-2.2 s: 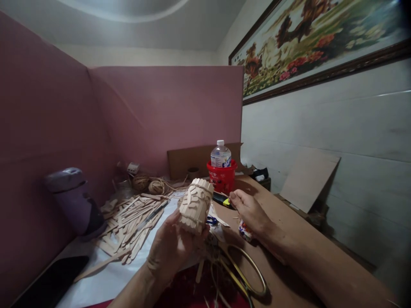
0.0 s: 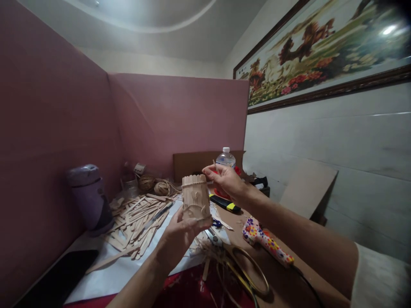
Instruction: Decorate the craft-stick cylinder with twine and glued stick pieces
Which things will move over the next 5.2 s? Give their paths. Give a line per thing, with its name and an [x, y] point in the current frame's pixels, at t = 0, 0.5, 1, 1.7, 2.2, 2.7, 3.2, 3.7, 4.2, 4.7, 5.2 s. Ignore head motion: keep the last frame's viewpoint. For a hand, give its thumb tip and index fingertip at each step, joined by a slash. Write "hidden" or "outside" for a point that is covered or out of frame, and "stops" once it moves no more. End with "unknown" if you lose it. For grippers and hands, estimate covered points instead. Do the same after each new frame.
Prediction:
craft-stick cylinder: [196, 199] [199, 201] [202, 203] [189, 202] [189, 204] [174, 196] [173, 197] [168, 196] [163, 195] [161, 200] [175, 206]
small wooden stick piece: [215, 165] [214, 169] [208, 173] hidden hidden hidden hidden hidden hidden hidden hidden
left hand: [197, 218]/[201, 201] [184, 210]/[192, 204] [183, 206]/[185, 210] [201, 218]/[187, 198] [200, 216]/[177, 187] [190, 206]/[168, 191] [191, 207]/[170, 195] [184, 204]/[166, 194] [167, 195]/[165, 195] [174, 201]/[158, 195] [187, 213]/[174, 200]
right hand: [203, 167]/[205, 172] [205, 175]/[216, 184] [195, 180]/[210, 185] [204, 159]/[200, 172] unknown

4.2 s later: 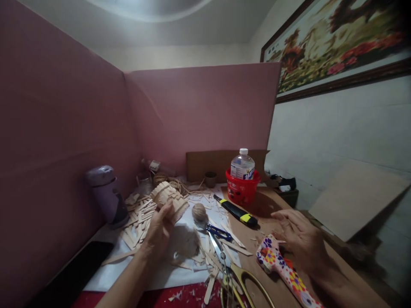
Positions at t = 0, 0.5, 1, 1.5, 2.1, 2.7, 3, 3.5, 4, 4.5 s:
craft-stick cylinder: [170, 200] [167, 204] [182, 210] [181, 207] [181, 207] [181, 207] [182, 208] [182, 206] [175, 205] [171, 211]
left hand: [173, 200]/[173, 199] [180, 207]/[166, 198] [194, 220]/[182, 204] [184, 212]/[176, 191] unknown
right hand: [278, 214]/[272, 218] [276, 218]/[272, 221] [275, 217]/[271, 223] [273, 217]/[270, 224] stops

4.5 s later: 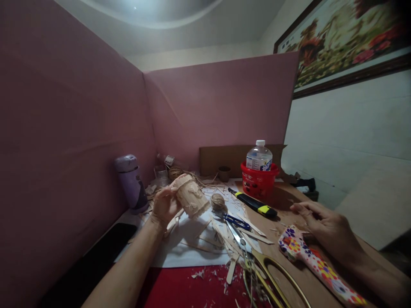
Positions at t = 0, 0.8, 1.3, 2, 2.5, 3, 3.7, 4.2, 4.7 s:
left hand: [176, 188]/[181, 179] [183, 187]/[186, 177] [194, 186]/[181, 176] [201, 194]/[192, 175] [201, 194]/[190, 175] unknown

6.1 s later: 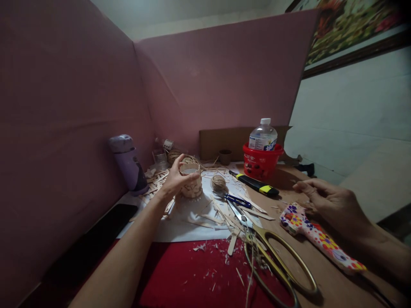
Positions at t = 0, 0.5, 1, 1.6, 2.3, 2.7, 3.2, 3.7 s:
left hand: [198, 173]/[185, 154] [192, 170]/[184, 153] [195, 178]/[187, 156] [183, 159]/[179, 154] [165, 161]/[163, 160] [174, 159]/[176, 160] [198, 178]/[189, 162] [185, 156]/[176, 148]

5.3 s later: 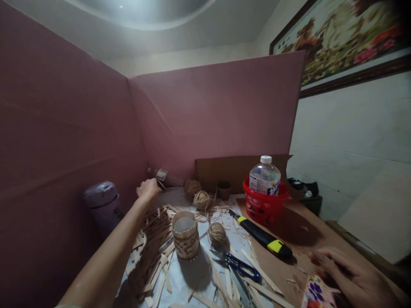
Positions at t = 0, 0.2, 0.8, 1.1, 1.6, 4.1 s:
clear plastic cup with label: [153, 198] [153, 204] [177, 196] [180, 195] [179, 177] [221, 200]
left hand: [162, 186]/[158, 182] [160, 194]/[157, 190] [178, 188]/[176, 185] [181, 189]/[180, 186] [181, 176]/[180, 172] unknown
right hand: [313, 253]/[309, 261] [315, 252]/[311, 259] [315, 254]/[307, 260] [315, 254]/[308, 260] [310, 254]/[305, 260] [321, 252]/[314, 255]

